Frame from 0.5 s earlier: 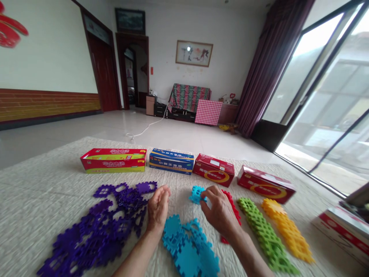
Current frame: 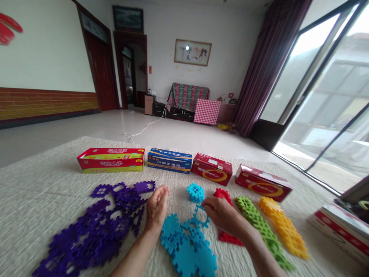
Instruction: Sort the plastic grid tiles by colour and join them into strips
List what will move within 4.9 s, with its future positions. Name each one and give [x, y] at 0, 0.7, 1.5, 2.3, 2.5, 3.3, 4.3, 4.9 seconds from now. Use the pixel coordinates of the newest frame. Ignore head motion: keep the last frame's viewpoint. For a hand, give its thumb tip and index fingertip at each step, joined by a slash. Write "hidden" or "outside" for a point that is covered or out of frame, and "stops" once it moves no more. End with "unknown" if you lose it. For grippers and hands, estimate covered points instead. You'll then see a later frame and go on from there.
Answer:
light blue tile with round hole: [201, 215] [197, 193] [198, 196] [198, 196] [198, 196] hidden hidden hidden
light blue open-centre tile: hidden [202, 222] [202, 222] [202, 222] [202, 222] [199, 207] [197, 202] [197, 202]
right hand: [207, 205]/[207, 216] [198, 197]/[196, 190] [205, 206]/[200, 199] [210, 212]/[209, 217] [207, 219]/[209, 221] [204, 202]/[205, 205] unknown

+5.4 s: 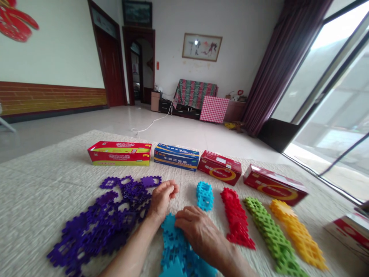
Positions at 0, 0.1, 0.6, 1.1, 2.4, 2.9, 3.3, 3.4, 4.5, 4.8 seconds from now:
light blue solid square tile: [171, 225] [171, 224] [180, 214] [204, 205] [206, 206] [206, 206] [206, 206] [206, 206] [206, 206] hidden
light blue four-pane window tile: hidden hidden [170, 237] [170, 237] [168, 239] [194, 218] [204, 225] [204, 224] [204, 232] [209, 217]
left hand: [176, 186]/[175, 182] [176, 186]/[175, 182] [175, 186]/[175, 182] [176, 186]/[176, 183] [173, 185]/[172, 181] [179, 188]/[180, 185] [194, 213]/[196, 223] [194, 213]/[196, 225] [190, 201]/[193, 209] [189, 200]/[193, 208]
right hand: [177, 228]/[178, 235] [178, 228]/[178, 234] [194, 215]/[187, 216] [215, 210]/[212, 212] [176, 232]/[181, 240] [201, 213]/[204, 221] [215, 229]/[213, 231] [215, 229]/[213, 233] [209, 246]/[205, 234] [212, 228]/[207, 217]

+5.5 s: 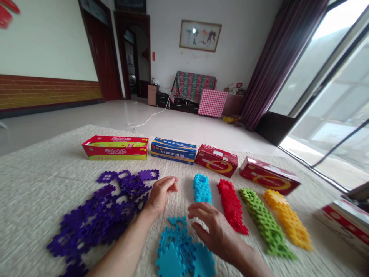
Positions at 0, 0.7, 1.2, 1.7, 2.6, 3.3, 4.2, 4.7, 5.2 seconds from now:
light blue solid square tile: [204, 259] [203, 261] [204, 210] [203, 207] [203, 207] [203, 207] hidden hidden hidden
light blue cut-out square tile: hidden hidden [190, 255] [190, 255] [188, 250] [210, 228] [205, 214] stops
left hand: [175, 179]/[178, 180] [176, 179]/[177, 179] [176, 179]/[178, 180] [176, 179]/[178, 179] [176, 179]/[178, 180] [176, 180]/[178, 180] [177, 180]/[179, 180] [177, 181]/[179, 181] [180, 210]/[181, 199]
right hand: [196, 223]/[188, 221] outside/[202, 239] [212, 218]/[201, 197] [208, 217]/[201, 203] [193, 252]/[191, 251] [212, 234]/[209, 232] [212, 224]/[202, 205] [209, 223]/[201, 206] [200, 263]/[195, 243]

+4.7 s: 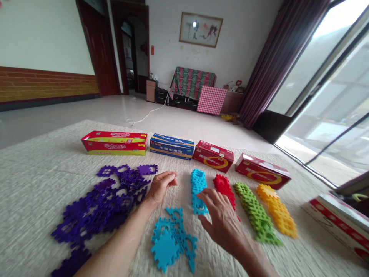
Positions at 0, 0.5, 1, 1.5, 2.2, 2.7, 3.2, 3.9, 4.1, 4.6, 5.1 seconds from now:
light blue solid square tile: [165, 249] [165, 249] [167, 240] [169, 223] [169, 222] [170, 223] [179, 213] [175, 216] [176, 217] [174, 216] [170, 218]
light blue lattice square tile: hidden hidden hidden hidden [171, 233] [174, 229] [198, 219] [205, 225] [204, 226] [204, 220] [201, 215]
light blue square frame tile: hidden hidden hidden [171, 246] [163, 255] stops
left hand: [175, 175]/[177, 175] [177, 201]/[178, 191] [163, 253]/[174, 217] [164, 234]/[178, 201] [167, 210]/[171, 194] [168, 209]/[171, 195] [170, 217]/[177, 201] [175, 219]/[179, 223] [176, 219]/[180, 222] [174, 215]/[176, 222] [163, 203]/[169, 203]
right hand: [204, 214]/[197, 198] [194, 248]/[190, 230] [191, 257]/[183, 237] [185, 252]/[179, 225] [179, 240]/[177, 225] [178, 235]/[173, 229] [207, 223]/[204, 210] [208, 234]/[208, 210] [210, 235]/[206, 215] [211, 229]/[205, 210] [209, 224]/[202, 205]

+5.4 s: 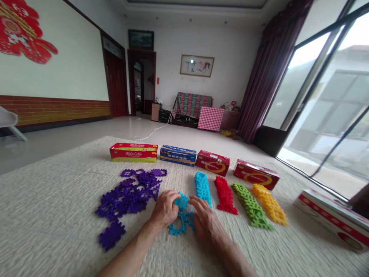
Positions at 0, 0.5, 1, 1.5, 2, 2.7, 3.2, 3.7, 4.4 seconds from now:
light blue solid square tile: [182, 202] [185, 197] [188, 202] [197, 201] [203, 206] [204, 206] hidden hidden hidden
light blue square frame tile: [177, 225] [177, 225] [177, 225] [177, 225] [177, 225] [177, 228] [192, 206] [207, 210] [206, 212]
left hand: [172, 205]/[182, 197] [181, 200]/[187, 197] [187, 198]/[185, 205] [186, 198]/[189, 203] [175, 191]/[178, 194] [172, 192]/[177, 191] [176, 194]/[181, 192] [183, 216]/[190, 213] [180, 201]/[189, 195]
right hand: [198, 216]/[187, 203] [197, 210]/[193, 196] [185, 212]/[189, 195] [199, 210]/[196, 192] [210, 218]/[200, 195] [188, 239]/[173, 224] [201, 205]/[193, 203] [215, 211]/[210, 204] [216, 213]/[210, 208]

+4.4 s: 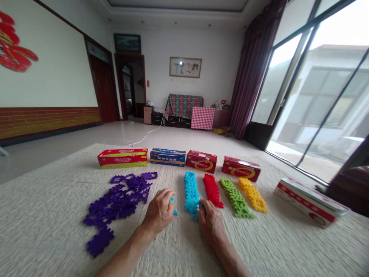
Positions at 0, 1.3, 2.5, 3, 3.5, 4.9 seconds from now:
light blue triangle tile: [175, 212] hidden hidden [170, 208] [164, 207] [180, 219]
light blue triangle tile: [172, 200] [165, 199] [165, 199] [169, 198] [168, 197] [158, 219]
left hand: [168, 201]/[177, 194] [183, 201]/[190, 196] [185, 201]/[186, 206] [165, 195]/[172, 192] [162, 196]/[170, 191] [154, 208]/[158, 209]
right hand: [202, 209]/[197, 205] [206, 203]/[201, 196] [200, 202]/[197, 195] [191, 212]/[184, 209] [173, 216]/[166, 203] [189, 221]/[181, 212]

